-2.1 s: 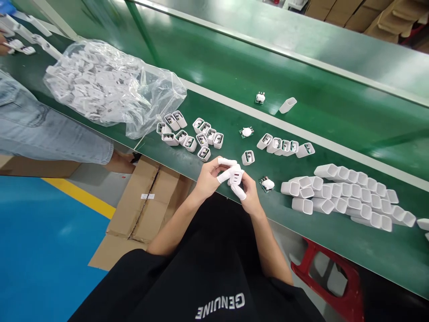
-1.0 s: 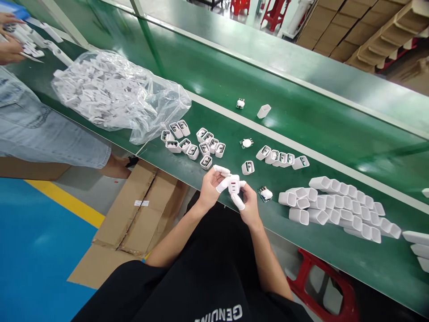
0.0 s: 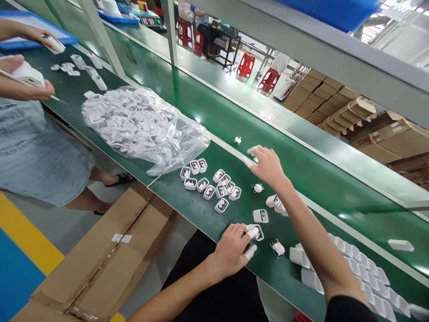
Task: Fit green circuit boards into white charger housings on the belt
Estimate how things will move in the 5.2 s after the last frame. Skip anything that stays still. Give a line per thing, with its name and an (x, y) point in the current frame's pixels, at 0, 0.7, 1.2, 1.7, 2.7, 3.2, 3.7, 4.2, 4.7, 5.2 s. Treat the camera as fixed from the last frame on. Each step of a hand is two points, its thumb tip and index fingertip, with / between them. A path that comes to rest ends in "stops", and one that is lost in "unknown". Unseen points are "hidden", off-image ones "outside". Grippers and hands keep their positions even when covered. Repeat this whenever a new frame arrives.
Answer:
white charger housing: (255, 155) (245, 134) (238, 139) (263, 226) (288, 283) (290, 277) (299, 280) (296, 286) (296, 282) (295, 282)
green circuit board: (237, 140) (246, 130) (242, 137) (266, 229) (254, 278) (253, 279) (270, 280) (265, 295) (261, 299) (258, 297)
left hand: (252, 245)/(255, 236) (260, 253)/(256, 236) (260, 254)/(255, 237) (250, 257)/(245, 231) (258, 293)/(257, 265) (256, 275)/(246, 271) (256, 278)/(250, 270) (249, 278)/(250, 271) stops
right hand: (248, 162)/(248, 158) (244, 134)/(245, 131) (242, 143)/(238, 138) (275, 227)/(263, 225) (268, 270)/(253, 255) (249, 292)/(256, 264) (272, 294)/(281, 268) (267, 315)/(283, 284) (260, 319)/(281, 288) (256, 316)/(276, 284)

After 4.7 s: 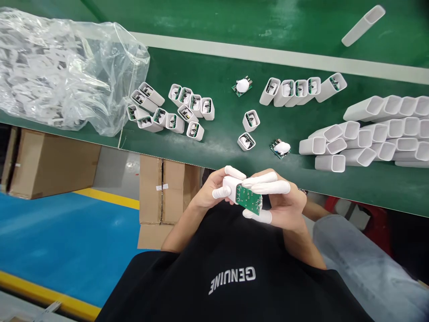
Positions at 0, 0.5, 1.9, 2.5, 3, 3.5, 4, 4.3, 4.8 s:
white charger housing: (233, 189) (233, 189) (241, 192) (249, 179) (251, 176) stops
green circuit board: (249, 199) (248, 199) (243, 192) hidden hidden hidden hidden hidden hidden
left hand: (231, 190)/(242, 180) (231, 190)/(243, 180) (241, 204)/(231, 181) (247, 195)/(235, 174) (253, 187)/(242, 173) (256, 188)/(242, 169) stops
right hand: (244, 215)/(256, 190) (242, 213)/(252, 188) (245, 197)/(249, 190) (261, 187)/(250, 168) (258, 177)/(248, 167) (261, 176)/(253, 164) (260, 182)/(257, 167) (261, 180)/(256, 166) (259, 178)/(260, 174)

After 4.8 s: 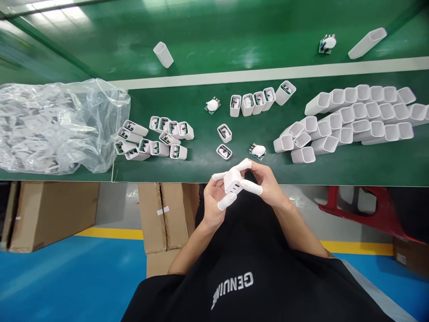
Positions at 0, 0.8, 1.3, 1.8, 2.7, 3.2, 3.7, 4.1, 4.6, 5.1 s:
white charger housing: (233, 182) (242, 176) (243, 183) (228, 173) (184, 145) (206, 94) (209, 74) (212, 90) (244, 85) (309, 72)
white charger housing: (163, 55) (163, 55) (163, 55) (163, 55) (163, 55) (163, 55) (175, 116) (184, 161) (201, 166) (206, 159)
left hand: (237, 195)/(228, 175) (239, 182)/(228, 170) unknown
right hand: (236, 184)/(241, 179) (245, 190)/(246, 173) (236, 193)/(242, 179) (226, 187)/(227, 166) (185, 133)/(193, 142) (205, 79)/(211, 104) (216, 53)/(216, 89) (223, 55)/(207, 96) (231, 96)/(246, 61) (298, 82)/(307, 63)

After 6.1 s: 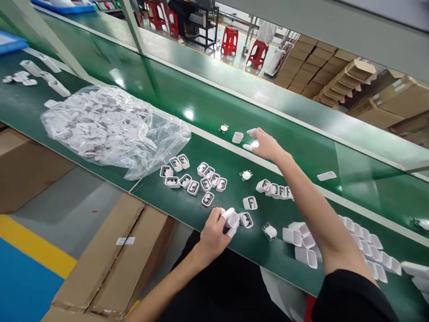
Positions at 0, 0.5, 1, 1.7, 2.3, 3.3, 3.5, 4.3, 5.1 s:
green circuit board: (224, 128) (216, 125) (245, 147) (262, 233) (294, 275) (315, 281) (327, 294) (304, 295) (297, 288)
white charger housing: (237, 138) (220, 129) (250, 150) (270, 231) (281, 250) (279, 250) (286, 270) (285, 277) (282, 274)
left hand: (232, 220)/(233, 210) (232, 223)/(234, 214) (233, 222)/(233, 213) (234, 225)/(230, 210) (266, 276)/(272, 269) (273, 254)/(271, 244) (279, 273)/(280, 258) (279, 277)/(280, 269) (278, 276)/(276, 265)
right hand: (245, 147)/(248, 137) (209, 127)/(220, 123) (244, 153)/(254, 147) (256, 232)/(261, 227) (281, 272)/(285, 257) (299, 283)/(315, 272) (313, 300)/(320, 277) (287, 310)/(310, 287) (276, 294)/(297, 275)

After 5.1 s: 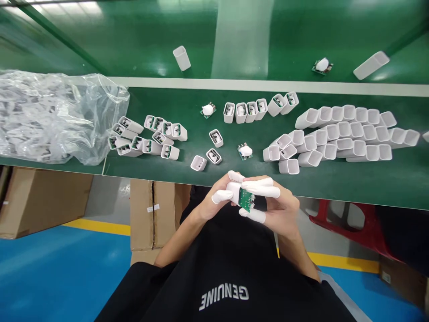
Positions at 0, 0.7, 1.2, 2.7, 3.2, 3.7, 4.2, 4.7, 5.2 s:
white charger housing: (234, 192) (247, 171) (256, 176) (260, 178) (261, 178) (257, 182) (255, 180) (251, 184) (226, 205)
white charger housing: (182, 58) (182, 58) (163, 49) (274, 129) stops
white charger housing: (371, 65) (371, 65) (371, 65) (305, 46) (293, 69) (291, 123) stops
green circuit board: (322, 66) (322, 66) (322, 66) (322, 66) (322, 66) (322, 66) (223, 35) (242, 136) (239, 139)
left hand: (236, 195)/(242, 187) (186, 97)/(178, 84) (170, 66)/(162, 54) (297, 71)/(294, 59) (287, 87)/(298, 74) (266, 94)/(273, 74) (225, 69)/(224, 49) (234, 143)/(246, 139) (231, 231)/(224, 189)
right hand: (240, 209)/(248, 188) (237, 179)/(260, 161) (251, 177)/(266, 171) (246, 181)/(264, 176) (247, 180)/(264, 175) (246, 182)/(261, 177) (242, 181)/(263, 174) (243, 182)/(260, 174) (234, 240)/(233, 189)

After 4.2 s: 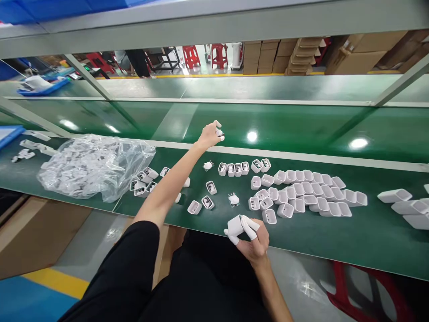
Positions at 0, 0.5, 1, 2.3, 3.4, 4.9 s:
white charger housing: (236, 225) (235, 228) (214, 243) (203, 242) (196, 230) (252, 199)
green circuit board: (219, 131) (229, 187) stops
left hand: (221, 142)/(221, 133) (224, 192)/(233, 189) (211, 273)/(209, 230) (200, 260)/(199, 238) (188, 237)/(195, 228) (215, 235)/(227, 225)
right hand: (229, 227)/(242, 220) (229, 228)/(240, 220) (211, 280)/(217, 232) (203, 246)/(213, 242) (195, 227)/(198, 229) (250, 205)/(251, 188)

